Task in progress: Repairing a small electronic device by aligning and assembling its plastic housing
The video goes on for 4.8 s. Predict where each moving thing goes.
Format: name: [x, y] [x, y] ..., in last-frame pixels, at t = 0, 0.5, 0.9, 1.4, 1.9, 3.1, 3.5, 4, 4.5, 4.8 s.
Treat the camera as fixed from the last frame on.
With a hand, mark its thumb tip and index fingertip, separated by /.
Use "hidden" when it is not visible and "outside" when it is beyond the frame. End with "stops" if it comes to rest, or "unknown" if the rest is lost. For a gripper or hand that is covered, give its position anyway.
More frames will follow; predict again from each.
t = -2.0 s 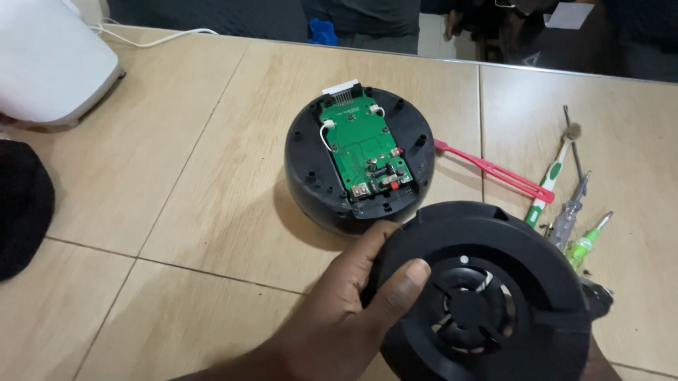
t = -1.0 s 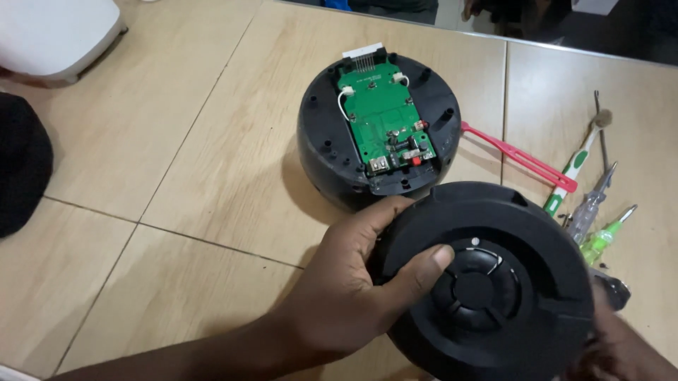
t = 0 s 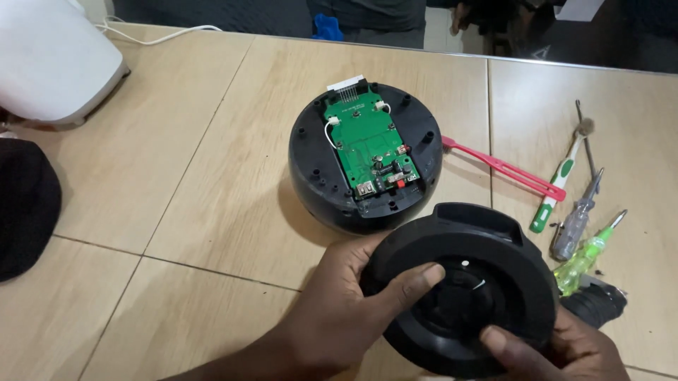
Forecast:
round black plastic cover with button pad: [461, 291] [465, 293] [461, 294] [452, 294] [456, 304] [464, 314] [470, 312] [463, 310] [483, 341] [476, 321]
left hand: [438, 271]/[451, 252] [439, 276]/[453, 258] [434, 274]/[451, 266] [427, 274]/[449, 259] [433, 280]/[453, 257] [442, 283]/[459, 289] [443, 285]/[464, 288] [441, 285]/[462, 274] [432, 302]/[461, 297] [459, 355]/[469, 308]
right hand: [486, 319]/[489, 282] [486, 323]/[490, 292] [485, 328]/[488, 300] [481, 319]/[484, 296] [468, 314]/[472, 297] [485, 325]/[480, 298] [486, 321]/[485, 287] [479, 314]/[483, 272] [539, 375]/[498, 306] outside/[514, 322]

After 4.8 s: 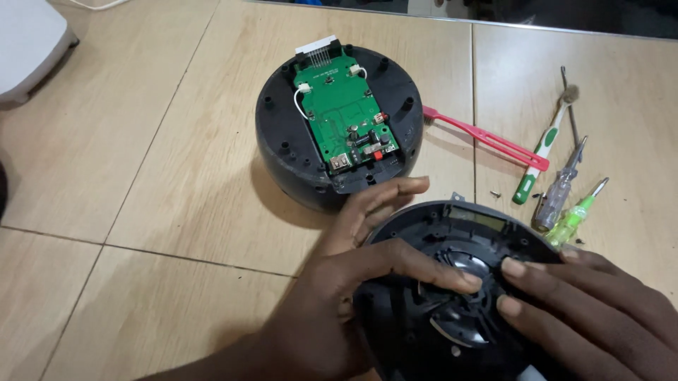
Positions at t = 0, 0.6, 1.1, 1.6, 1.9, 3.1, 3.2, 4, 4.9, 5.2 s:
round black plastic cover with button pad: [461, 294] [460, 278] [434, 275] [446, 281] [457, 276] [460, 277] [459, 279] [458, 279] [463, 282] [463, 287]
left hand: [442, 331]/[453, 281] [426, 278]/[433, 235] [414, 277]/[422, 238] [427, 282]/[437, 243] [437, 294]/[434, 211] [439, 288]/[437, 212] [437, 284]/[436, 213] [433, 270]/[443, 223] [442, 290]/[449, 237] [442, 290]/[449, 252]
right hand: [521, 376]/[499, 293] [541, 353]/[496, 280] [477, 313]/[474, 262] [457, 288]/[459, 258] [474, 302]/[465, 267] [468, 285]/[479, 247] [467, 284]/[478, 246] [464, 283]/[486, 254] [469, 300]/[503, 276] [472, 298]/[514, 264]

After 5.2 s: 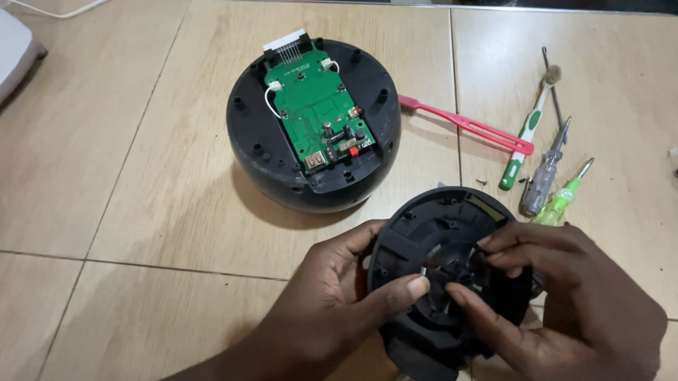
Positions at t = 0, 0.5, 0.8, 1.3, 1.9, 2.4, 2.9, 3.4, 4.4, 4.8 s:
round black plastic cover with button pad: [449, 277] [451, 276] [448, 269] [438, 261] [441, 262] [441, 266] [440, 265] [442, 265] [446, 275] [441, 271]
left hand: [424, 283]/[433, 243] [422, 280]/[434, 241] [421, 279]/[427, 235] [412, 268]/[419, 223] [412, 260]/[438, 233] [413, 264]/[434, 236] [417, 268]/[437, 235] [417, 267]/[438, 241] [411, 253]/[431, 251] [417, 255]/[441, 249]
right hand: [460, 288]/[500, 250] [447, 275]/[471, 242] [446, 271]/[478, 246] [442, 270]/[459, 251] [454, 272]/[472, 237] [446, 279]/[469, 243] [456, 273]/[459, 247] [460, 276]/[466, 248] [462, 274]/[462, 249] [463, 282]/[466, 255]

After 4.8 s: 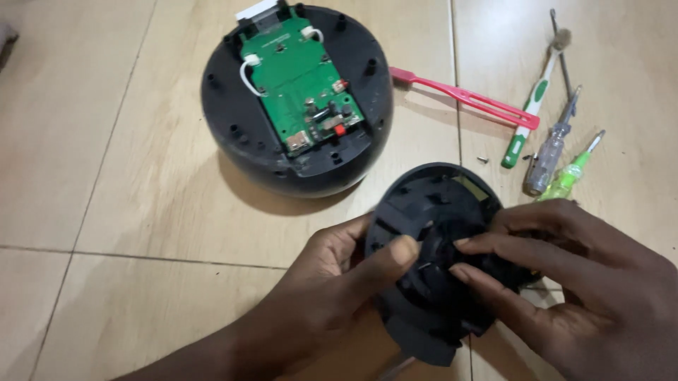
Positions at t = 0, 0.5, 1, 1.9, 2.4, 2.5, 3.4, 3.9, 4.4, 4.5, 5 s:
round black plastic cover with button pad: [439, 259] [435, 247] [442, 247] [454, 248] [445, 242] [444, 242] [445, 242] [446, 243] [440, 247] [440, 245] [446, 243]
left hand: [411, 244]/[439, 236] [395, 239]/[429, 221] [398, 241]/[428, 222] [428, 276]/[440, 227] [409, 259]/[424, 213] [407, 260]/[423, 214] [413, 264]/[429, 219] [421, 268]/[436, 238] [415, 267]/[434, 225] [415, 266]/[434, 227] [421, 275]/[437, 235]
right hand: [463, 271]/[466, 242] [454, 249]/[481, 237] [461, 257]/[467, 227] [444, 260]/[475, 257] [452, 255]/[468, 227] [452, 257]/[470, 227] [452, 250]/[465, 231] [450, 251]/[470, 241] [447, 255]/[465, 235] [448, 256]/[464, 233] [448, 249]/[469, 235]

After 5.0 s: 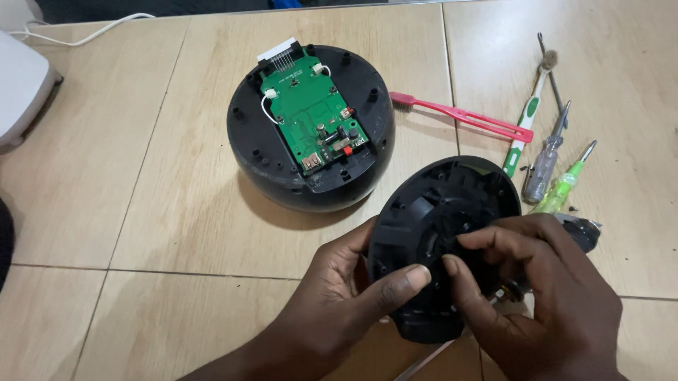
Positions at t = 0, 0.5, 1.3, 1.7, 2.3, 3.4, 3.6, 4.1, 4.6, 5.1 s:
round black plastic cover with button pad: [445, 246] [435, 238] [441, 253] [434, 259] [468, 301] [481, 245] [443, 272] [315, 118] [240, 78] [308, 111]
left hand: [422, 272]/[436, 238] [412, 269]/[415, 205] [415, 267]/[423, 233] [410, 252]/[416, 220] [378, 377]/[421, 322] [398, 312]/[383, 303] [378, 322]/[334, 345] [122, 138]/[231, 59] [168, 86]/[199, 45] [204, 105]/[242, 58]
right hand: [449, 253]/[467, 239] [445, 246]/[469, 240] [448, 259]/[454, 238] [442, 276]/[514, 228] [468, 315]/[470, 207] [561, 262]/[549, 240] [527, 247]/[490, 231] [369, 153]/[344, 82] [369, 30]/[357, 36] [392, 84]/[380, 49]

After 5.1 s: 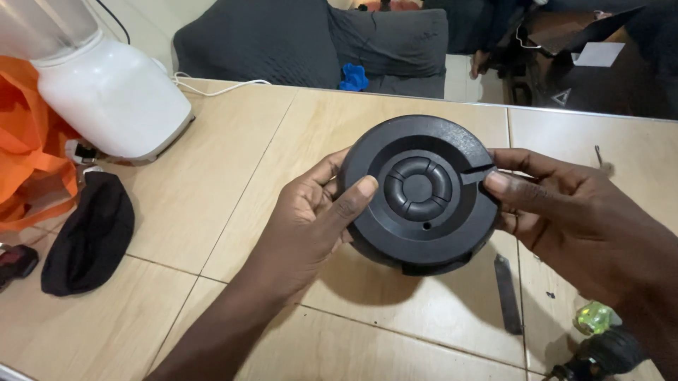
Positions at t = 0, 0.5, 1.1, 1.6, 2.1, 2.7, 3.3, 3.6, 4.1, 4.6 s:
round black plastic cover with button pad: [420, 193] [424, 165] [497, 150] [422, 172] [418, 177] [414, 181] [412, 180] [420, 178] [427, 186] [530, 141]
round black device body with green circuit board: [396, 216] [396, 216] [396, 216] [396, 216] [396, 216] [396, 216] [396, 216] [396, 216] [388, 214] [429, 240]
left hand: [371, 184]/[380, 149] [373, 172]/[377, 136] [394, 147]/[384, 146] [365, 143]/[376, 148] [388, 126]/[376, 144] [378, 131]/[381, 137] [374, 135]/[380, 134] [372, 151]/[392, 133] [362, 176]/[401, 126] [405, 230]/[429, 159]
right hand: [487, 183]/[474, 154] [494, 155]/[488, 164] [549, 186]/[567, 152] [480, 165]/[475, 158] [477, 159]/[475, 156] [469, 160]/[467, 161] [470, 165]/[473, 162] [479, 157]/[475, 168] [491, 169]/[497, 167] [598, 161]/[579, 145]

